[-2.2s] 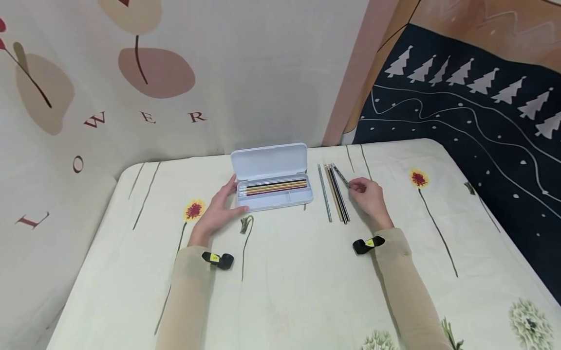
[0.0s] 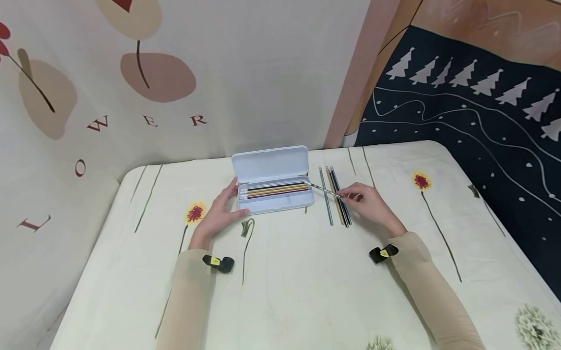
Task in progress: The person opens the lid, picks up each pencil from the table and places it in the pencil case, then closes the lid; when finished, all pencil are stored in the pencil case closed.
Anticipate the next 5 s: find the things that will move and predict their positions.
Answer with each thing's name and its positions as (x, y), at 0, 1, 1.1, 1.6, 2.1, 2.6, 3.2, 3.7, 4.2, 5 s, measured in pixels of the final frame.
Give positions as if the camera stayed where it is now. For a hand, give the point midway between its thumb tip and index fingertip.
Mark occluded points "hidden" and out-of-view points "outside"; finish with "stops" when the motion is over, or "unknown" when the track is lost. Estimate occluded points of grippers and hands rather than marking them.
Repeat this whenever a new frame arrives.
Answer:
black-and-white patterned pencil: (328, 192) (305, 192) (297, 188) (287, 180) (276, 186) (271, 193) stops
right hand: (333, 197) (305, 194) (302, 191) (290, 183) (277, 188) (270, 191) (272, 192) (280, 187) (293, 186) (317, 187)

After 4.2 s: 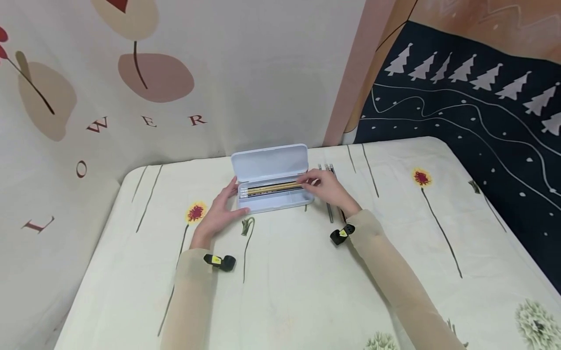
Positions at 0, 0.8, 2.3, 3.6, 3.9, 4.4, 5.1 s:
black pencil with white eraser: (338, 192) (338, 192) (338, 195) (341, 187) (338, 188) (326, 187) (303, 178)
right hand: (293, 184) (316, 185) (334, 188) (337, 187) (336, 188) (326, 189) (307, 180)

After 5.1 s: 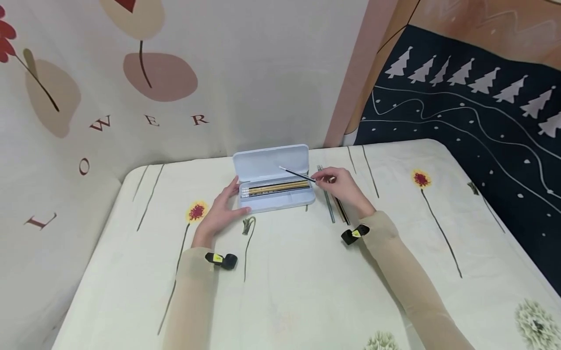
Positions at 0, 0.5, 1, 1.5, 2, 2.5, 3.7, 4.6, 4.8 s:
black pencil with white eraser: (305, 177) (290, 176) (279, 180) (273, 185) stops
right hand: (308, 180) (293, 177) (279, 180) (270, 184) (270, 187) (272, 186) (298, 183) (322, 182) (325, 183)

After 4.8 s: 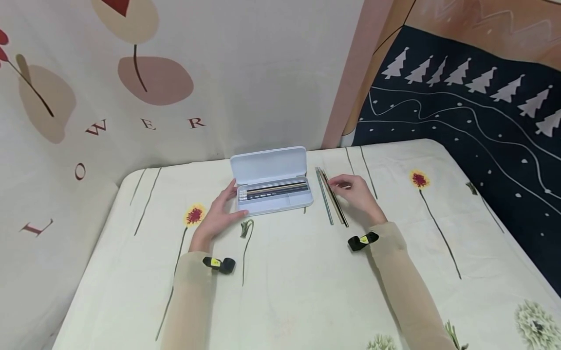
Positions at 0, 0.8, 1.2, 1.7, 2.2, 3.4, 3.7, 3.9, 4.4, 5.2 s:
dark green pencil: (336, 199) (336, 199) (336, 199) (334, 200) (338, 198) (332, 191) (329, 190) (324, 191) (313, 187) (289, 184)
right hand: (323, 185) (330, 193) (327, 193) (326, 194) (330, 193) (329, 191) (326, 191) (321, 191) (310, 188) (288, 184)

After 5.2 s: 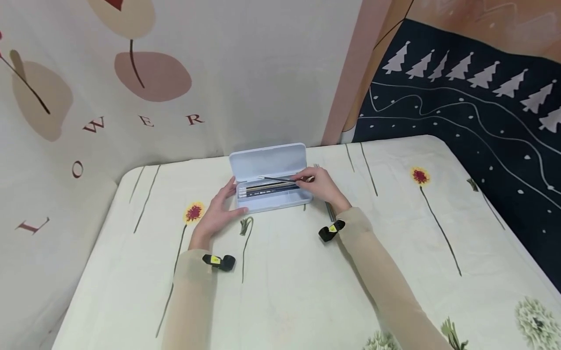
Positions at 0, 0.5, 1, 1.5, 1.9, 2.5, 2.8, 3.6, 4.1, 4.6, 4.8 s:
dark green pencil: (288, 181) (279, 181) (272, 181) (272, 185) stops
right hand: (288, 181) (277, 181) (268, 181) (266, 186) (266, 185) (278, 182) (289, 180) (310, 180) (318, 180) (321, 187) (322, 188)

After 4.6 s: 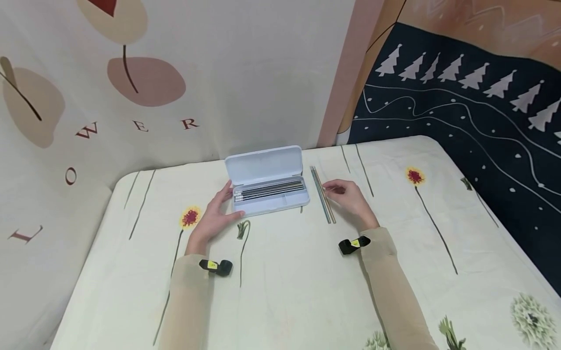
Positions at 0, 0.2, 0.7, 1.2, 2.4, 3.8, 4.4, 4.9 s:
pale yellow pencil: (325, 196) (325, 196) (325, 196) (326, 196) (328, 187) (319, 189) (305, 188) (291, 187)
right hand: (317, 189) (318, 190) (317, 191) (316, 190) (322, 187) (322, 191) (307, 189) (295, 186)

